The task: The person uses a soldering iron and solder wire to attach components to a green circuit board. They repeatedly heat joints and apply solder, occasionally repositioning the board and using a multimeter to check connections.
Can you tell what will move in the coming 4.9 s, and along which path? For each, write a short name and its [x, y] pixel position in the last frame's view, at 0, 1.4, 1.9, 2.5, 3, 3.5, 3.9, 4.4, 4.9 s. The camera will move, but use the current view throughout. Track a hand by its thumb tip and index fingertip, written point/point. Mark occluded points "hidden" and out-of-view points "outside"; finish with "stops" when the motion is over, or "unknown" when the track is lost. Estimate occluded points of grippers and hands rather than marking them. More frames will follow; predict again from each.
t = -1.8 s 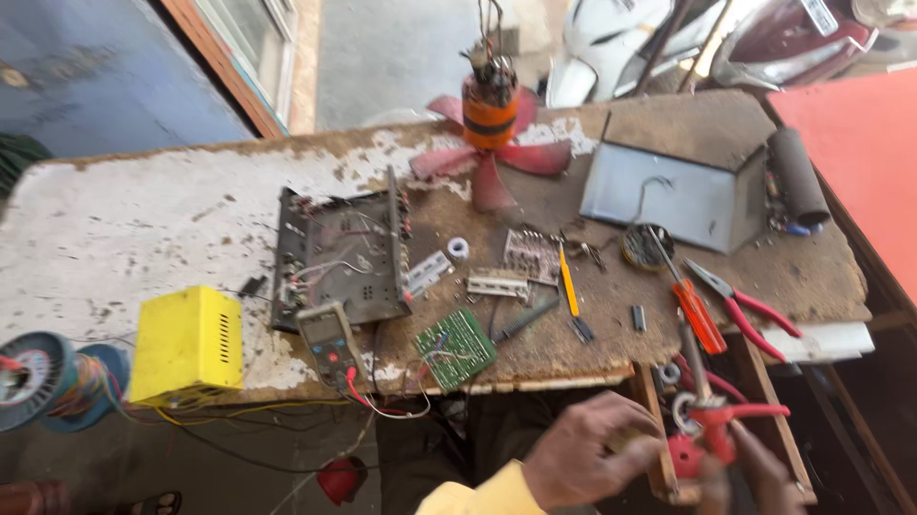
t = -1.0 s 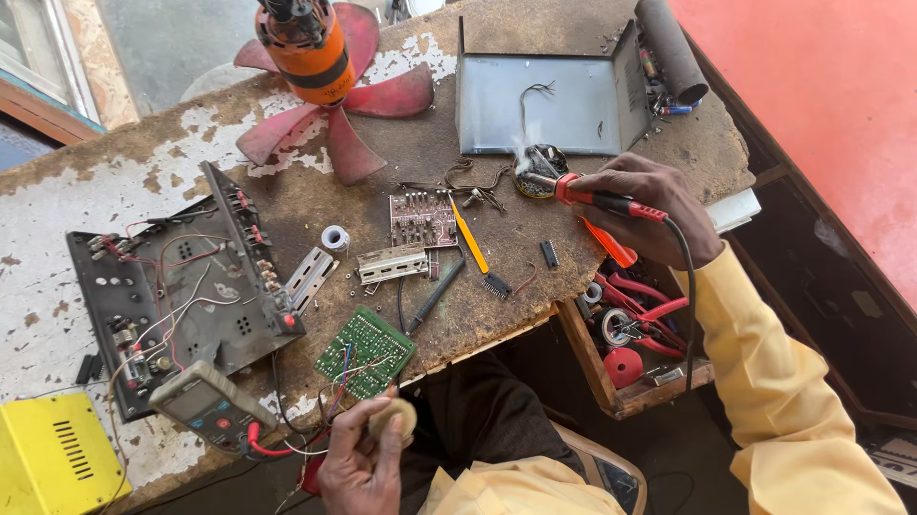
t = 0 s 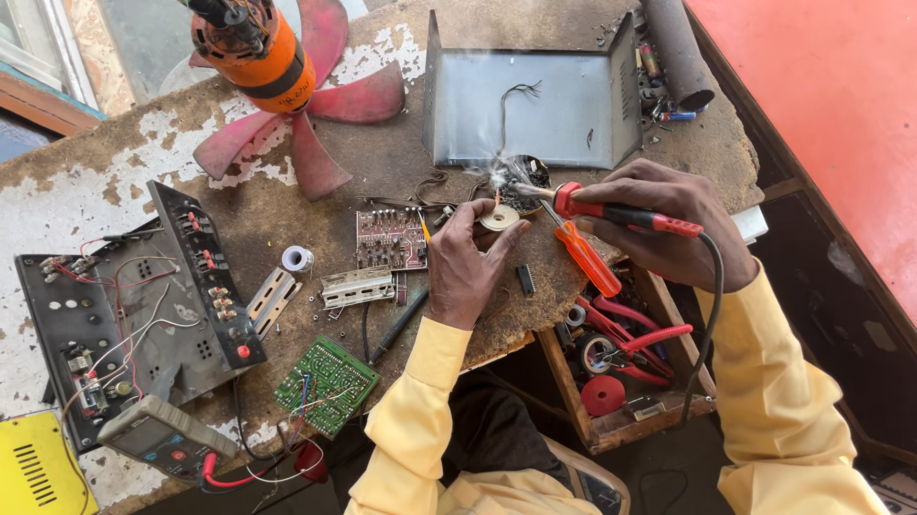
red and black soldering iron: [575, 202] [666, 263] [538, 326] [470, 362] [451, 363] [446, 365] [460, 361] [462, 358] [459, 352]
small round cream spool of solder wick: [499, 217] [389, 355] [398, 396] [418, 388] stops
left hand: [526, 225]/[492, 203] [389, 370]/[384, 361] [401, 424]/[394, 404] [417, 419]/[414, 392] [417, 419]/[412, 393] [419, 419]/[412, 393] [418, 419]/[411, 391] [417, 421]/[413, 393] [421, 413]/[411, 397]
right hand: [590, 232]/[579, 193] [685, 286]/[683, 251] [554, 359]/[555, 316] [502, 387]/[472, 356] [480, 383]/[455, 364] [478, 382]/[453, 369] [504, 385]/[463, 366] [512, 381]/[470, 366] [510, 371]/[470, 361]

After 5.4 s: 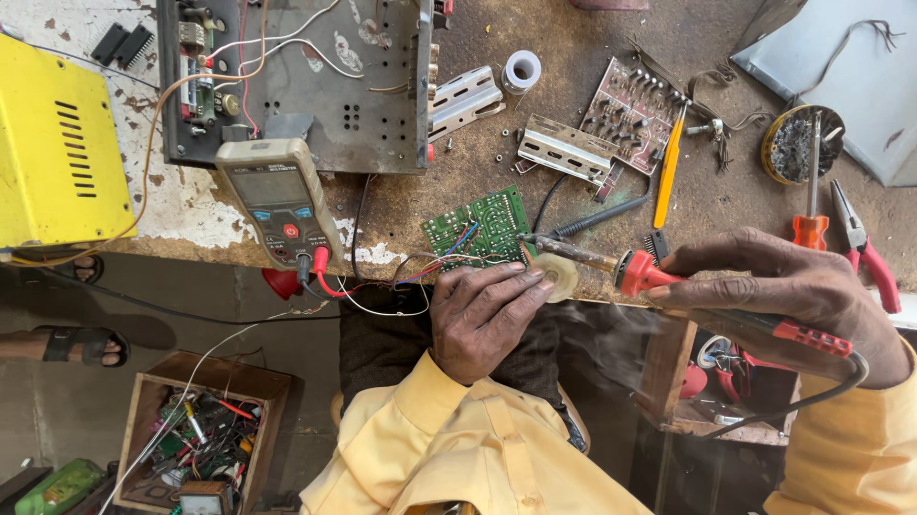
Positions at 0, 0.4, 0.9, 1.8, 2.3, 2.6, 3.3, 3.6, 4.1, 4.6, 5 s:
red and black soldering iron: [642, 275] [645, 274] [643, 274] [830, 230] [751, 190] [625, 174] [581, 186] [573, 205] [559, 234] [564, 234] [632, 248]
small round cream spool of solder wick: [552, 278] [554, 277] [554, 278] [448, 309] [396, 324] [481, 245] [463, 188] [476, 153] [478, 194] [491, 240] [492, 342]
green circuit board: [477, 233] [477, 233] [477, 233] [477, 233] [477, 233] [477, 233] [494, 197] [497, 197] [483, 217] [468, 212] [443, 213]
left hand: [535, 298]/[545, 284] [536, 296]/[548, 284] [538, 291]/[550, 280] [370, 312]/[347, 300] [411, 288]/[403, 277] [475, 261]/[475, 247] [462, 207]/[462, 183] [471, 172]/[473, 148] [469, 207]/[475, 155] [477, 246]/[470, 219] [477, 353]/[473, 338]
right hand: [697, 322]/[681, 282] [696, 324]/[675, 292] [697, 319]/[677, 280] [848, 294]/[866, 264] [741, 236]/[771, 200] [528, 252]/[591, 197] [494, 248]/[546, 199] [479, 262]/[538, 224] [469, 284]/[526, 244] [461, 303]/[533, 263] [574, 324]/[603, 288]

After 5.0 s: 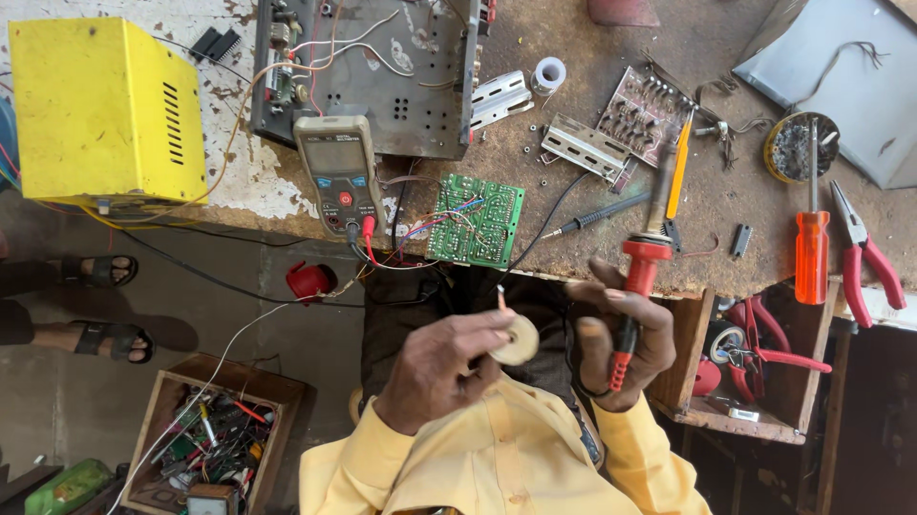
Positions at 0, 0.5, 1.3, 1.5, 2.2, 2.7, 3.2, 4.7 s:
red and black soldering iron: [645, 257] [616, 214] [697, 318] [671, 324] [614, 314] stops
small round cream spool of solder wick: [514, 339] [540, 346] [518, 305] [518, 305] [518, 305] [517, 305] [516, 305] [453, 292]
left hand: [500, 351]/[497, 333] [530, 339]/[537, 338] [505, 315]/[517, 297] [505, 316]/[517, 296] [503, 318]/[516, 293] [503, 317]/[514, 292] [502, 320]/[514, 292] [464, 298]/[449, 280]
right hand: [591, 327]/[618, 296] [561, 297]/[600, 253] [718, 372]/[729, 319] [681, 368]/[695, 318] [630, 341]/[632, 310] [629, 342]/[629, 309] [635, 341]/[622, 298] [643, 318]/[628, 305]

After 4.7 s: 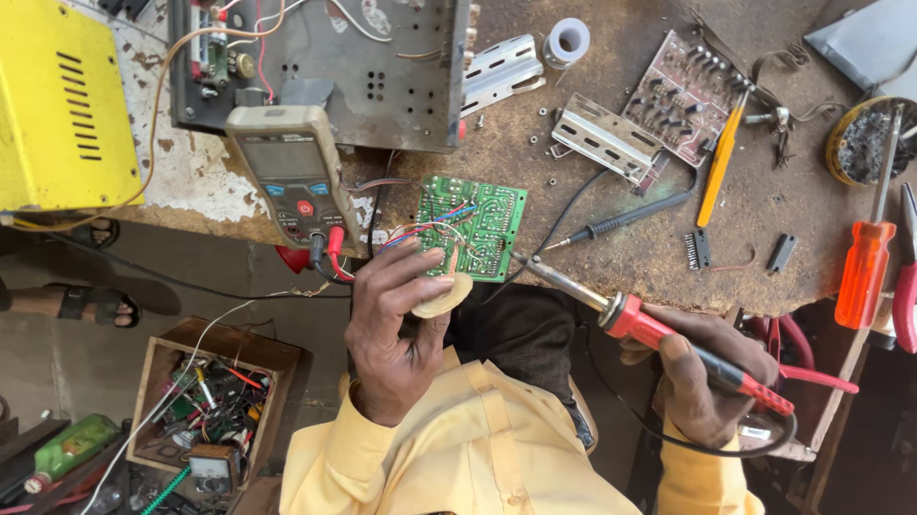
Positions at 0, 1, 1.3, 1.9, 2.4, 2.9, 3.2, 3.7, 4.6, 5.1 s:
red and black soldering iron: [630, 320] [614, 318] [615, 319] [612, 314] [587, 329] [647, 328] [641, 335] [640, 330] [626, 320] [623, 318]
small round cream spool of solder wick: [443, 295] [430, 265] [436, 259] [436, 256] [439, 252] [431, 272] [475, 314] [521, 306] stops
left hand: [457, 301]/[439, 281] [492, 278]/[451, 249] [496, 273]/[451, 243] [499, 272]/[452, 240] [496, 274]/[453, 235] [483, 301]/[441, 263] [490, 315]/[474, 295] [501, 315]/[524, 292] stops
right hand: [674, 339]/[654, 312] [662, 333]/[630, 315] [665, 334]/[631, 314] [661, 322]/[626, 326] [638, 328]/[604, 334] [689, 348]/[660, 325] [684, 365]/[663, 331] [669, 358]/[674, 324] [645, 350]/[657, 317] [644, 361]/[649, 317]

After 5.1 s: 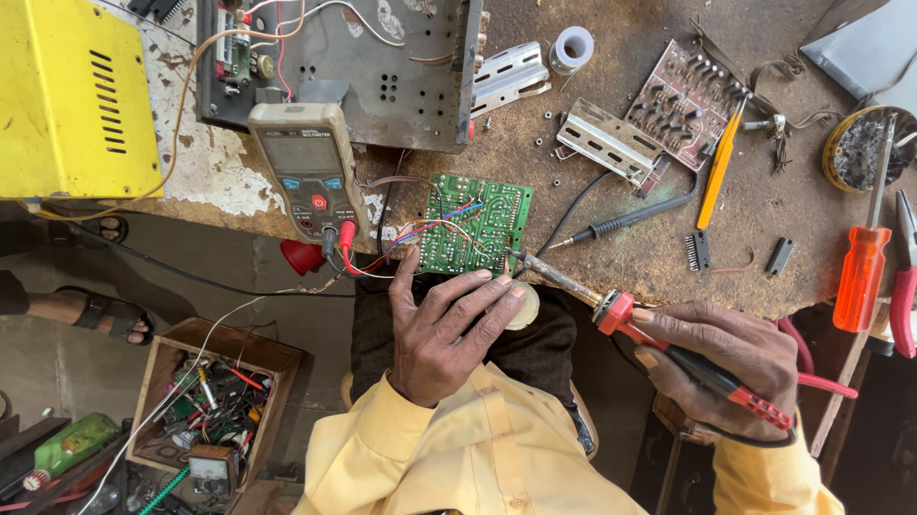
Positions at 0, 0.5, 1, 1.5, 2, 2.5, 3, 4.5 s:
red and black soldering iron: [622, 315] [625, 299] [629, 301] [634, 296] [786, 294] [749, 294] [665, 292] [629, 287]
small round cream spool of solder wick: [516, 305] [517, 302] [518, 301] [523, 295] [437, 313] [361, 330] [529, 286] [520, 283]
left hand: [504, 316]/[519, 290] [503, 313]/[518, 287] [502, 309]/[519, 285] [501, 302]/[521, 281] [325, 303]/[295, 283] [354, 345]/[356, 326] [514, 288]/[533, 268] [510, 285]/[521, 265]
right hand: [643, 358]/[647, 313] [660, 351]/[650, 302] [665, 351]/[656, 303] [660, 337]/[659, 302] [810, 335]/[817, 290] [749, 337]/[787, 295] [680, 340]/[697, 294] [669, 338]/[660, 291]

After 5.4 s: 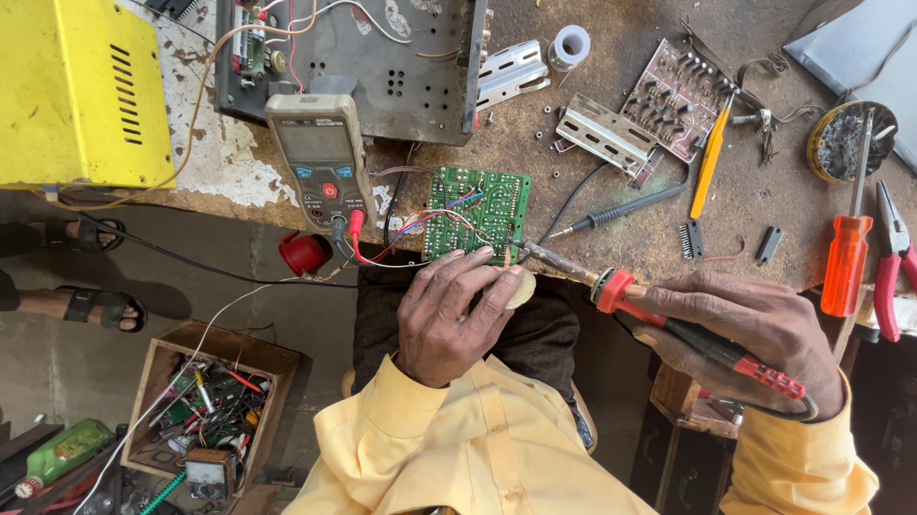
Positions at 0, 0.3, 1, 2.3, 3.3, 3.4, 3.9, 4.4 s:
red and black soldering iron: [620, 292] [621, 294] [617, 296] [659, 322] [621, 304] stops
small round cream spool of solder wick: [514, 286] [514, 287] [512, 287] [515, 306] [512, 296] stops
right hand: [657, 340]/[655, 298] [659, 339]/[656, 298] [647, 345]/[647, 300] [672, 371]/[693, 326] [639, 350]/[648, 305] stops

